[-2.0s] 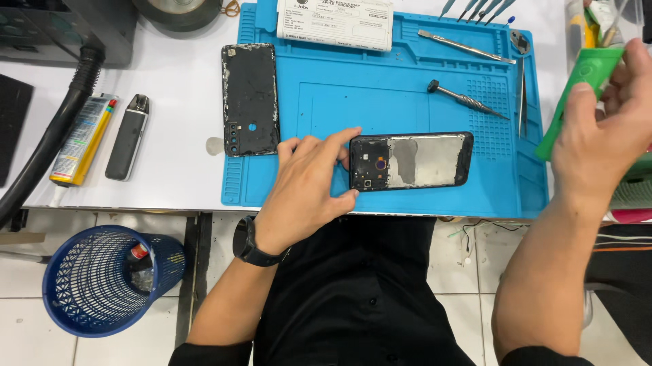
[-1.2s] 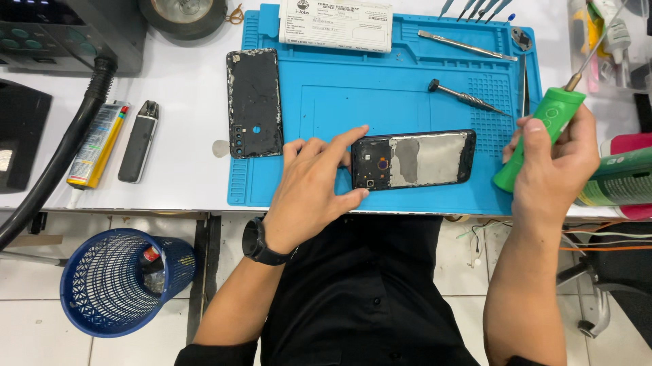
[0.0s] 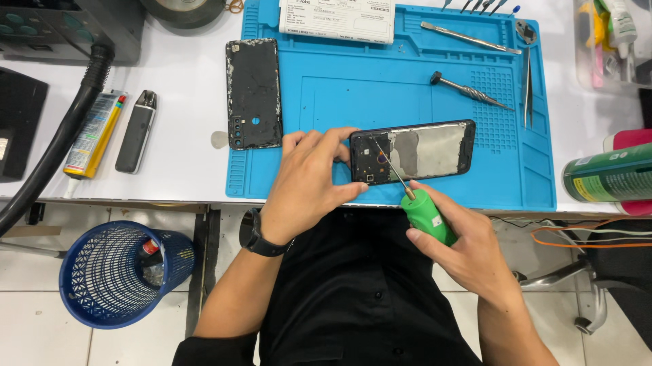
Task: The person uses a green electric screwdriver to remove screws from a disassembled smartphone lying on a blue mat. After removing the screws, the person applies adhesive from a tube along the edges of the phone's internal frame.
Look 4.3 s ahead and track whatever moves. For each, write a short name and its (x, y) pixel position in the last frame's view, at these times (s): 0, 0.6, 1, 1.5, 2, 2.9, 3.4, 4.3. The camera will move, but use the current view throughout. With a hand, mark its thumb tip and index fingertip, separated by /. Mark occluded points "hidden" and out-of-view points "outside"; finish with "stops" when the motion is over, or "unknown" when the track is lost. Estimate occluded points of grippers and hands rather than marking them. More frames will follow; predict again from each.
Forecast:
disassembled black smartphone: (413, 153) (421, 149) (415, 144) (400, 131) stops
green electric screwdriver: (426, 216) (431, 215) (439, 212) (426, 201) (424, 202) (427, 199) (425, 201) (418, 201)
left hand: (366, 187)/(357, 134) (380, 175)/(378, 119) (364, 147)/(372, 115) (351, 144)/(355, 113) (351, 146)/(360, 112) (355, 147)/(375, 129) stops
right hand: (409, 231)/(413, 184) (415, 229)/(416, 183) (425, 224)/(421, 184) (410, 219)/(405, 192) (409, 219)/(407, 205) (414, 221)/(406, 183) (412, 221)/(405, 180) (407, 217)/(401, 179)

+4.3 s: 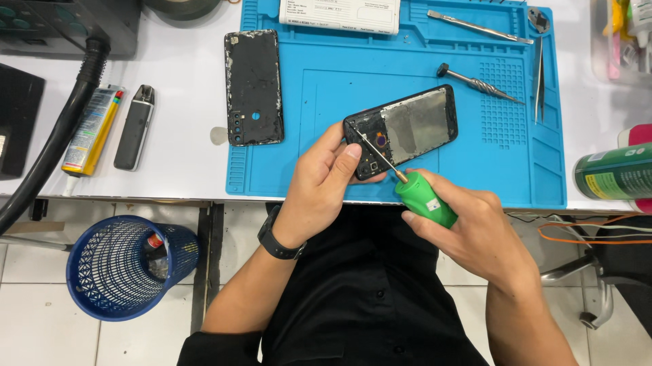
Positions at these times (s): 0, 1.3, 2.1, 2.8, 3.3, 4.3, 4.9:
disassembled black smartphone: (401, 131) (400, 128) (401, 129) (397, 129) (392, 131) (384, 130) (378, 115)
green electric screwdriver: (423, 199) (421, 200) (423, 200) (425, 197) (425, 198) (425, 195) (433, 177)
left hand: (359, 148)/(375, 122) (357, 149)/(367, 118) (358, 150)/(367, 116) (356, 154)/(361, 118) (360, 148)/(358, 128) (361, 144)/(360, 126) (349, 142)/(350, 112)
right hand: (410, 216)/(405, 177) (408, 214)/(406, 178) (409, 214)/(408, 179) (410, 211)/(410, 184) (408, 212)/(407, 179) (410, 210)/(412, 186) (416, 196)/(420, 159)

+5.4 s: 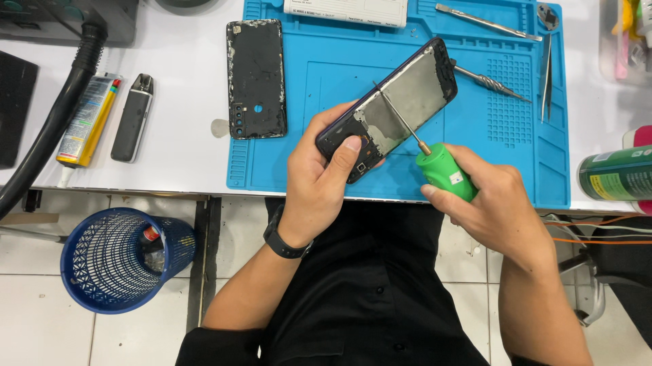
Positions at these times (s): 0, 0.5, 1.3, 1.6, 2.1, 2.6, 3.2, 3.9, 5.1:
disassembled black smartphone: (389, 110) (390, 111) (392, 110) (393, 111) (393, 112) (394, 114) (392, 116) (388, 112) (395, 174)
green electric screwdriver: (445, 173) (443, 175) (453, 171) (457, 171) (464, 170) (471, 167) stops
left hand: (357, 138)/(357, 108) (357, 140)/(358, 110) (356, 140)/(358, 109) (355, 140)/(357, 109) (353, 142)/(357, 111) (352, 142)/(358, 112) (344, 138)/(353, 113) (334, 133)/(344, 111) (401, 159)/(405, 131)
right hand: (427, 190)/(431, 156) (426, 192)/(432, 155) (434, 185)/(435, 157) (438, 182)/(440, 158) (445, 177)/(444, 150) (451, 173)/(450, 153) (455, 172)/(452, 153) (454, 173)/(449, 149) (466, 184)/(441, 142)

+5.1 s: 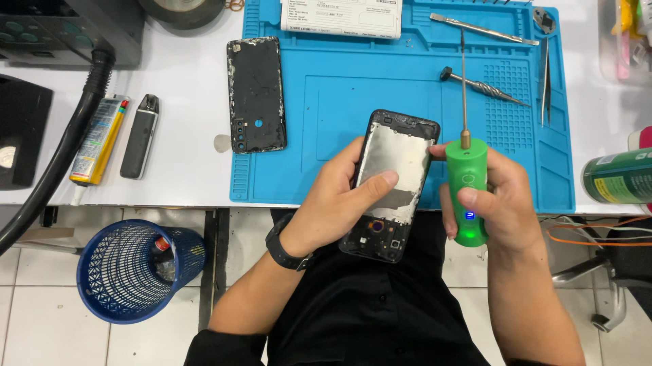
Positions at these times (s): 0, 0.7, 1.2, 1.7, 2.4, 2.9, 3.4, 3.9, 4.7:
disassembled black smartphone: (390, 186) (368, 184) (371, 188) (374, 191) (378, 193) (379, 193) (382, 195) stops
green electric screwdriver: (468, 179) (469, 200) (461, 198) (449, 200) (448, 201) stops
left hand: (394, 172)/(399, 143) (377, 169)/(385, 117) (382, 177)/(390, 121) (387, 179)/(393, 124) (390, 182)/(399, 126) (392, 185)/(399, 125) (394, 187)/(405, 133) stops
right hand: (460, 195)/(435, 153) (447, 217)/(481, 216) (440, 216)/(460, 209) (434, 217)/(459, 212) (430, 219)/(455, 210) (432, 218)/(452, 209) (431, 219)/(450, 209) (432, 219)/(452, 211) (432, 221)/(443, 206)

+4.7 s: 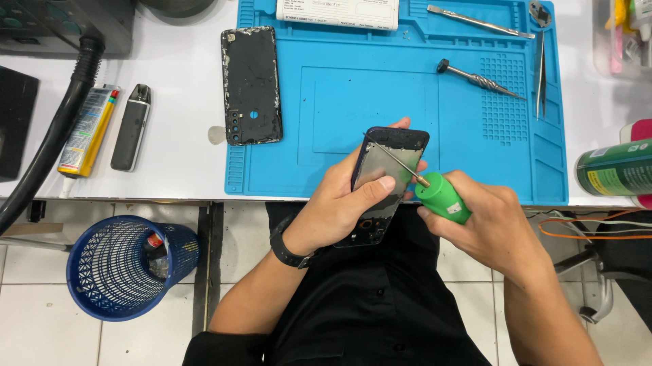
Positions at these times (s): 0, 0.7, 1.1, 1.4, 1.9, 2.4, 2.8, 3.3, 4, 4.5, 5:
disassembled black smartphone: (380, 187) (379, 188) (380, 188) (378, 187) (378, 187) (381, 187) (382, 186) (377, 188) (381, 190) (355, 166) (349, 168)
green electric screwdriver: (441, 197) (438, 201) (441, 197) (439, 201) (439, 201) (439, 197) (438, 196) (436, 200) (450, 188) (491, 189) (450, 197)
left hand: (393, 179)/(405, 126) (387, 175)/(396, 117) (388, 177)/(396, 118) (385, 175)/(393, 118) (385, 173)/(391, 117) (391, 174)/(394, 119) (391, 176)/(396, 118) (383, 171)/(391, 118) (392, 177)/(399, 121) (367, 142)/(383, 126) (356, 143)/(376, 125)
right hand: (429, 213)/(440, 198) (426, 219)/(436, 204) (430, 217)/(444, 205) (427, 219)/(435, 204) (429, 220)/(436, 203) (429, 215)/(440, 202) (427, 214)/(441, 201) (425, 218)/(437, 202) (431, 204)/(454, 198) (456, 203)/(481, 195) (425, 214)/(450, 200)

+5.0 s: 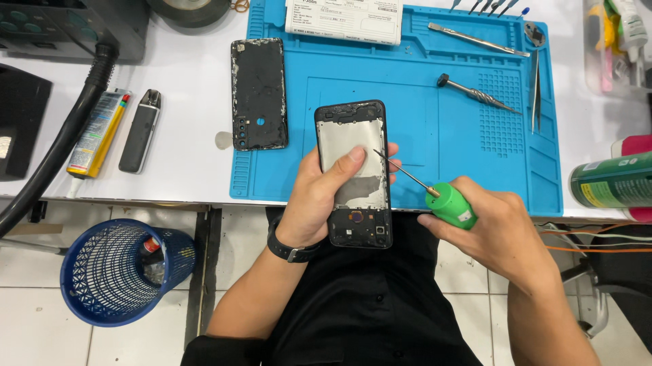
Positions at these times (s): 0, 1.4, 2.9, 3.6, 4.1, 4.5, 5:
disassembled black smartphone: (354, 175) (352, 173) (343, 165) (349, 169) (357, 178) (360, 182) (361, 181)
left hand: (363, 151)/(381, 134) (356, 146)/(373, 130) (347, 143)/(364, 124) (358, 150)/(374, 131) (369, 157)/(386, 144) (371, 161)/(389, 148) (372, 162)/(391, 151)
right hand: (426, 222)/(450, 208) (423, 221)/(452, 212) (426, 223)/(450, 213) (427, 218)/(450, 207) (432, 212)/(444, 199) stops

